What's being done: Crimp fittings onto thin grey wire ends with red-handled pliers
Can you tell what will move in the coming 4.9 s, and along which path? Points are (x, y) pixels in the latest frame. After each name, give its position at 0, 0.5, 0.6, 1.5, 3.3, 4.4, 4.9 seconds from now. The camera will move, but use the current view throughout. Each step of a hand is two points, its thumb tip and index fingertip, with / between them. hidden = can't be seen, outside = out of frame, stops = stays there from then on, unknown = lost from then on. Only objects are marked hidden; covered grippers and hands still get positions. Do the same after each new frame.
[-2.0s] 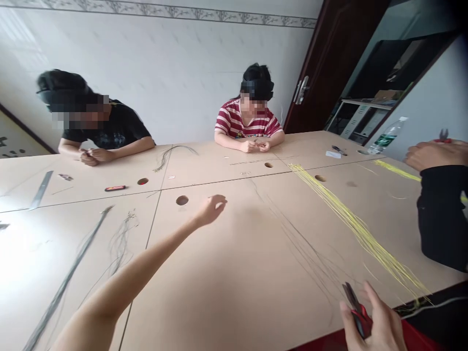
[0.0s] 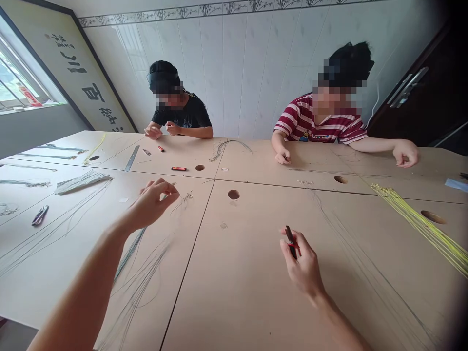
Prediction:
red-handled pliers: (291, 242) (215, 215) (213, 215) (215, 217) (420, 177) (312, 185) (303, 190)
thin grey wire strand: hidden (178, 248) (178, 248) (170, 256) (279, 232) (282, 214) (280, 214)
left hand: (178, 193)/(177, 199) (201, 210)/(197, 217) (201, 209)/(197, 217) (196, 236)/(191, 220) (195, 235)/(187, 218) (298, 182)/(301, 191) (283, 182)/(285, 188)
right hand: (282, 239)/(280, 231) (202, 214)/(201, 210) (200, 215)/(200, 213) (204, 208)/(203, 212) (374, 171)/(391, 187) (301, 177)/(302, 189) (290, 184)/(289, 192)

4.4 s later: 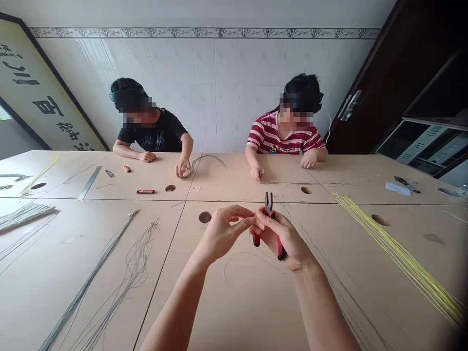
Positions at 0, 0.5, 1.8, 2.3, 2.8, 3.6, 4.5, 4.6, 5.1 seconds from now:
red-handled pliers: (269, 218) (262, 222) (257, 226) (263, 222) (261, 228) (267, 224) (261, 230) stops
left hand: (256, 215)/(260, 223) (242, 216)/(245, 221) (238, 228)/(255, 228) (232, 220)/(245, 218) (245, 222)/(248, 225) (247, 218)/(249, 225) (240, 225)/(240, 237) (240, 225)/(239, 237) (236, 224)/(236, 232)
right hand: (258, 211)/(261, 222) (249, 216)/(250, 224) (252, 225)/(249, 225) (253, 220)/(252, 224) (252, 224)/(251, 231) (251, 222)/(252, 229) (250, 228)/(249, 233) (250, 228)/(249, 233) (248, 229)/(252, 238)

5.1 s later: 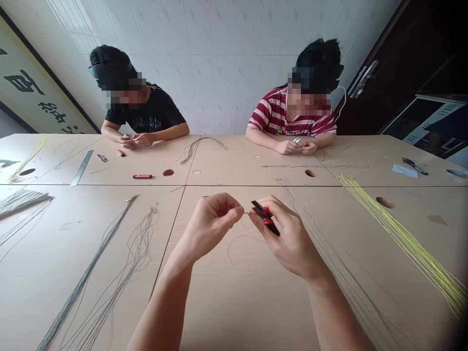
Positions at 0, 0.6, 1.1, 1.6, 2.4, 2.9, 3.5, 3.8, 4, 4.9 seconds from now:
left hand: (241, 209)/(240, 217) (243, 212)/(243, 222) (245, 209)/(243, 219) (246, 209)/(243, 220) (244, 215)/(251, 217) (244, 215)/(251, 217) (245, 213)/(248, 216) (246, 212)/(249, 217) (247, 211)/(251, 218) (246, 211)/(249, 212)

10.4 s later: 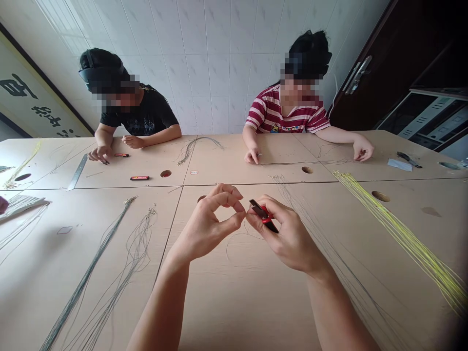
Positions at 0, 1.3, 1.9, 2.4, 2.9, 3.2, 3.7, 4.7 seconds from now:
red-handled pliers: (264, 216) (266, 214) (267, 214) (265, 215) (265, 216) (264, 215) (268, 211) (288, 202)
thin grey wire strand: (241, 233) (241, 234) (240, 234) (240, 235) (240, 234) (241, 236) (240, 235) (224, 249)
left hand: (241, 214)/(242, 217) (242, 213)/(243, 216) (240, 210)/(240, 216) (240, 212)/(240, 217) (241, 210)/(239, 216) (241, 209)/(238, 217) (238, 199)/(248, 199) (262, 217)/(260, 220)
right hand: (249, 215)/(254, 223) (251, 215)/(257, 223) (251, 213)/(257, 221) (250, 216)/(256, 223) (250, 215)/(255, 224) (248, 215)/(254, 222) (252, 210)/(261, 219) (276, 192)/(274, 200)

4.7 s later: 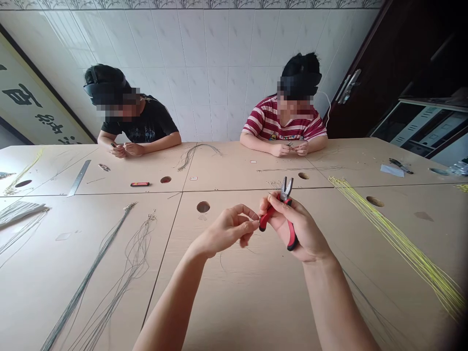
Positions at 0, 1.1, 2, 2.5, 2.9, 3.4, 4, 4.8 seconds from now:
red-handled pliers: (283, 207) (270, 221) (263, 214) (265, 226) (280, 216) (275, 211) (280, 207) (265, 221)
thin grey wire strand: (223, 253) (215, 213) (228, 219) (223, 215) (250, 208) (255, 203) (242, 275) (246, 208)
left hand: (259, 222)/(258, 224) (177, 178)/(195, 174) (198, 218)/(220, 269) (208, 185)/(233, 185) (243, 198)/(261, 197) (251, 200)/(254, 213) (270, 256)/(270, 285) (238, 199)/(256, 199)
right hand: (272, 197)/(271, 205) (253, 216)/(254, 228) (253, 205)/(258, 212) (246, 220)/(248, 233) (263, 208)/(261, 215) (261, 205)/(260, 210) (265, 201)/(265, 206) (252, 214)/(250, 214)

